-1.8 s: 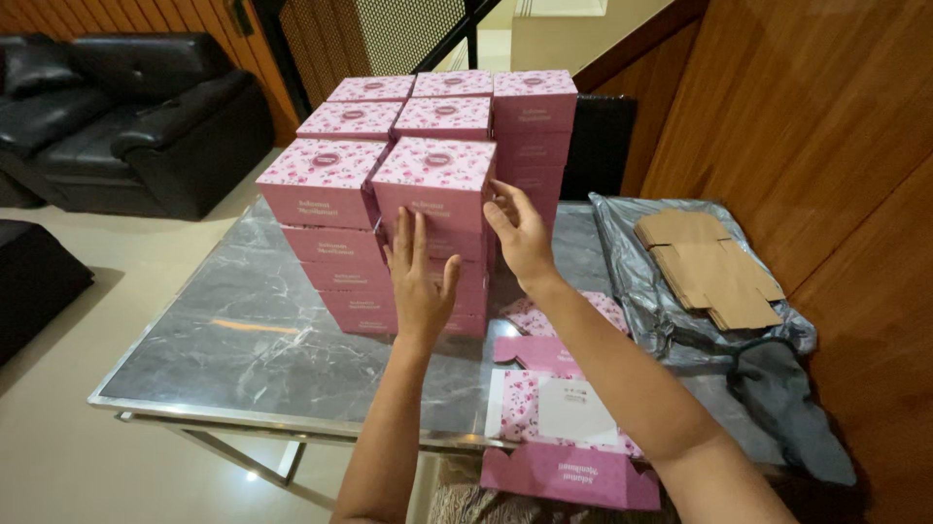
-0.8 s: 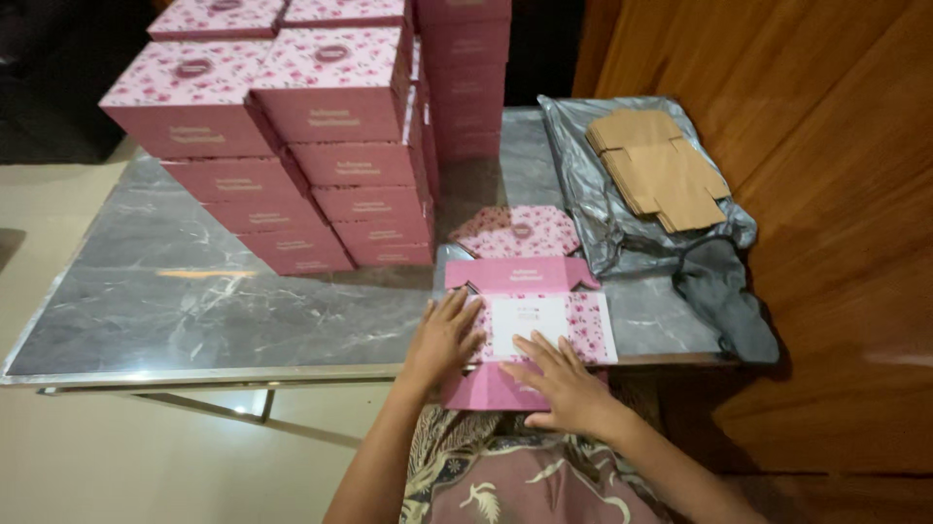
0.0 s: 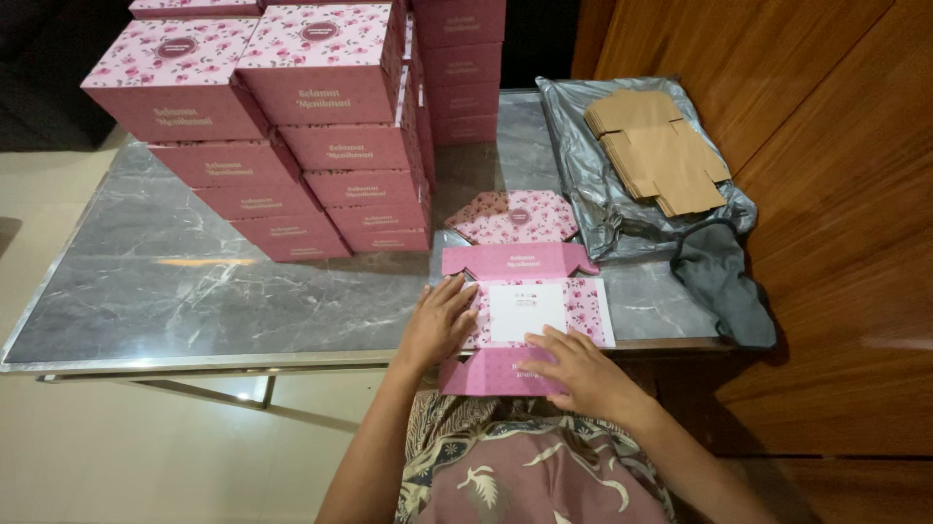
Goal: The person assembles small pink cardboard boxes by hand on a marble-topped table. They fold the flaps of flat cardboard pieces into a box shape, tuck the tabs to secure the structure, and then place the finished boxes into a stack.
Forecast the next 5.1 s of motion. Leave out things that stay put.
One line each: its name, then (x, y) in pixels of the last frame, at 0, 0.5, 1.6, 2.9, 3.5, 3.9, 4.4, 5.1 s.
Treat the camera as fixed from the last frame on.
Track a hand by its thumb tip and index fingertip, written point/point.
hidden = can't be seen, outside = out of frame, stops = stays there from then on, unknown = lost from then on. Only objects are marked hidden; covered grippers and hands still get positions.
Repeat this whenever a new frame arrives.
pink floral foldable cardboard box: (525, 300) (525, 305) (521, 290) (535, 267) (527, 270) (528, 271) (524, 273) (535, 302)
left hand: (472, 313)/(472, 286) (475, 336)/(481, 318) (480, 348)/(465, 342) (500, 362)/(510, 347) (477, 314)/(474, 292) (488, 321)/(473, 286) (477, 330)/(475, 292) (437, 288)/(425, 255)
right hand: (552, 400)/(517, 363) (562, 380)/(549, 371) (530, 360)/(527, 349) (566, 365)/(575, 348) (518, 370)/(523, 325) (508, 382)/(510, 326) (586, 360)/(633, 286) (615, 322)/(617, 292)

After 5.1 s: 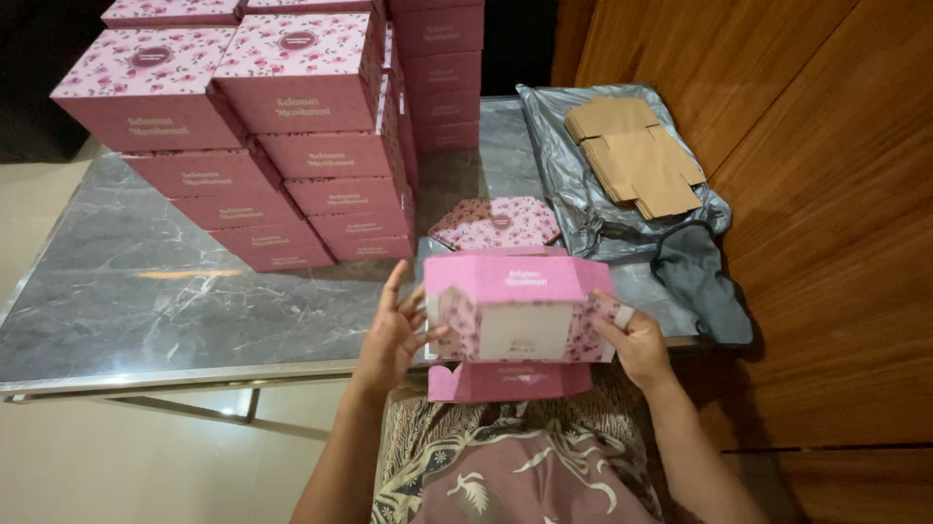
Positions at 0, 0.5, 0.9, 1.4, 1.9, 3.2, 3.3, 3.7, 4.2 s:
pink floral foldable cardboard box: (519, 309) (515, 313) (514, 310) (516, 311) (516, 298) (512, 339) (512, 341) (517, 324) (506, 297)
left hand: (419, 297)/(407, 264) (487, 332)/(484, 294) (512, 339)/(494, 296) (484, 323)/(452, 283) (467, 331)/(463, 324) (447, 365)/(448, 363) (446, 366)/(449, 358) (451, 366)/(455, 357) (450, 358)/(457, 334)
right hand: (597, 326)/(598, 296) (567, 319)/(571, 281) (515, 338)/(508, 308) (565, 306)/(577, 278) (619, 239)/(614, 224) (527, 359)/(494, 334) (531, 342)/(491, 326) (542, 248)/(519, 235) (629, 250)/(639, 229)

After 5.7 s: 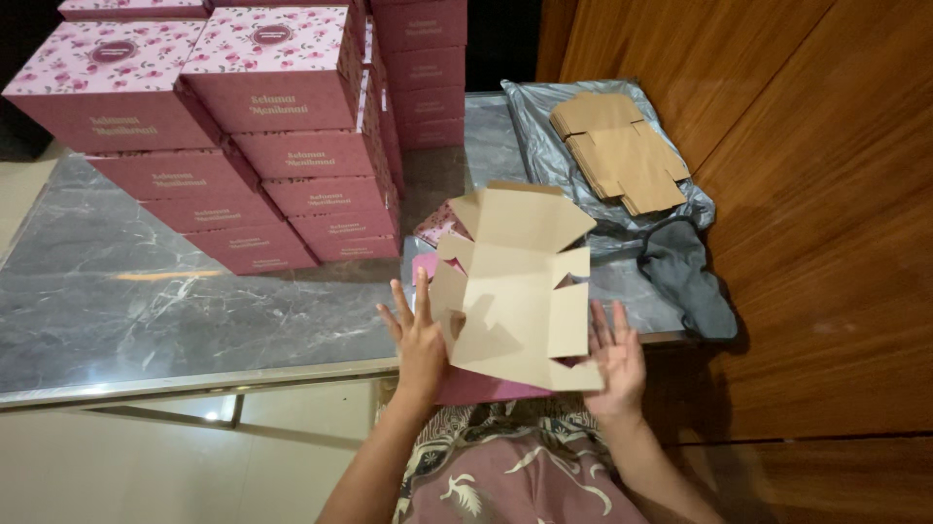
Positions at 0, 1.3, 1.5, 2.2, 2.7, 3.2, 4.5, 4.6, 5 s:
pink floral foldable cardboard box: (510, 291) (492, 304) (492, 302) (495, 277) (488, 275) (494, 268) stops
left hand: (460, 321)/(454, 316) (479, 336)/(453, 285) (502, 335)/(484, 285) (513, 298)/(508, 264) (410, 289)/(423, 268) (517, 324)/(487, 282) (503, 278)/(496, 282) (504, 280)/(495, 288) (507, 282)/(502, 292)
right hand: (638, 330)/(616, 302) (534, 284)/(527, 268) (539, 259)/(532, 243) (498, 345)/(537, 284) (500, 342)/(522, 287) (517, 369)/(533, 344) (546, 316)/(554, 312) (545, 314)/(553, 311) (536, 318)/(538, 305)

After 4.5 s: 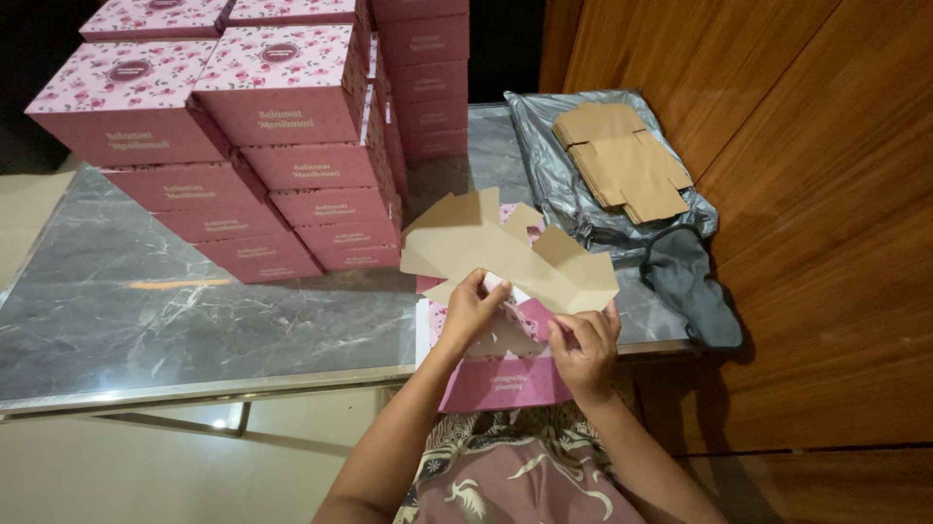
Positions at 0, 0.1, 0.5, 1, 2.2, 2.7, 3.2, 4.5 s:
pink floral foldable cardboard box: (503, 268) (503, 268) (503, 269) (506, 285) (495, 296) (491, 276) (525, 246) (527, 256)
left hand: (508, 285)/(501, 289) (509, 287)/(500, 295) (512, 289)/(507, 299) (499, 315)/(494, 318) (508, 292)/(521, 303) (529, 295)/(539, 312) (564, 315)/(569, 280) (514, 302)/(511, 298)
right hand: (550, 323)/(558, 319) (550, 321)/(558, 317) (541, 325)/(542, 311) (579, 299)/(610, 261) (589, 328)/(587, 317) (550, 334)/(554, 328) (549, 336)/(574, 286) (550, 290)/(558, 281)

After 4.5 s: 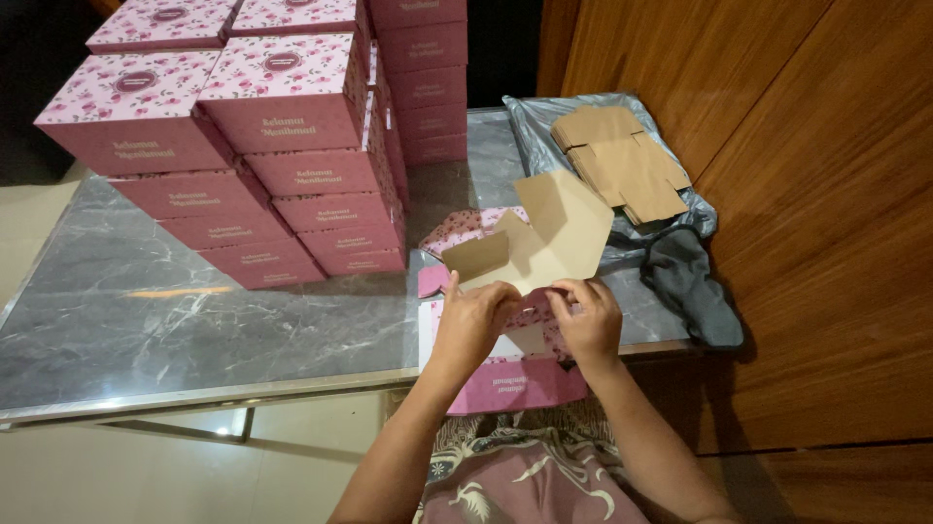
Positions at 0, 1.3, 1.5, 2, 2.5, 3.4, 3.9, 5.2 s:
pink floral foldable cardboard box: (528, 259) (535, 279) (512, 293) (523, 283) (504, 276) (508, 272) (508, 274) (496, 318)
left hand: (515, 304)/(513, 301) (470, 273)/(501, 256) (451, 271)/(484, 262) (467, 276)/(484, 267) (480, 288)/(513, 288) (490, 296)/(518, 298) (502, 304)/(520, 296) (452, 333)/(421, 289)
right hand: (551, 293)/(559, 283) (528, 331)/(578, 289) (568, 334)/(538, 303) (550, 339)/(568, 294) (597, 317)/(550, 273) (559, 287)/(557, 285) (536, 289)/(545, 290) (581, 294)/(569, 280)

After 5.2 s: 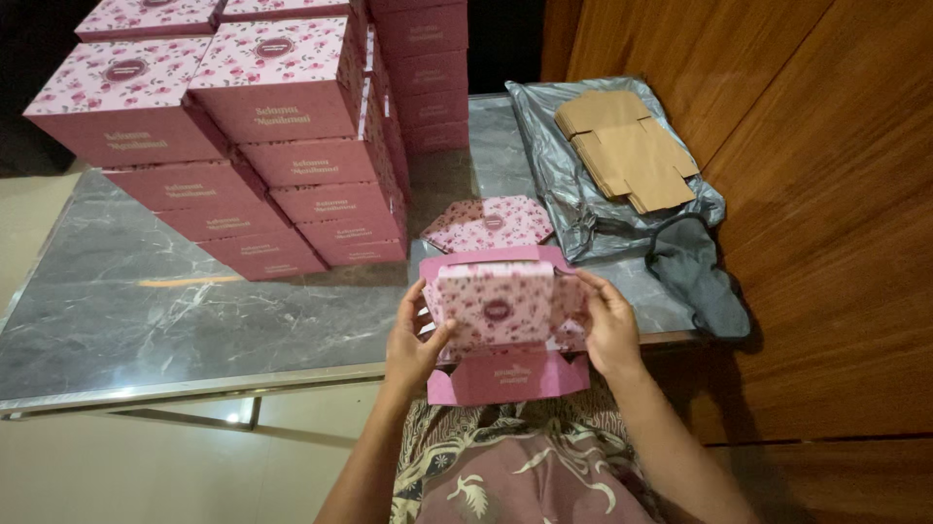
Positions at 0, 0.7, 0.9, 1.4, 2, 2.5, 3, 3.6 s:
pink floral foldable cardboard box: (499, 309) (503, 306) (499, 302) (501, 300) (487, 300) (479, 301) (497, 290) (499, 290)
left hand: (454, 325)/(422, 280) (459, 317)/(445, 282) (456, 315)/(448, 286) (452, 315)/(458, 300) (460, 337)/(437, 289) (451, 338)/(425, 275) (460, 302)/(444, 259) (461, 302)/(449, 257)
right hand: (585, 285)/(573, 270) (530, 321)/(550, 281) (526, 320)/(552, 271) (525, 319)/(551, 270) (524, 343)/(544, 316) (527, 341)/(546, 318) (538, 306)/(538, 287) (539, 313)/(539, 276)

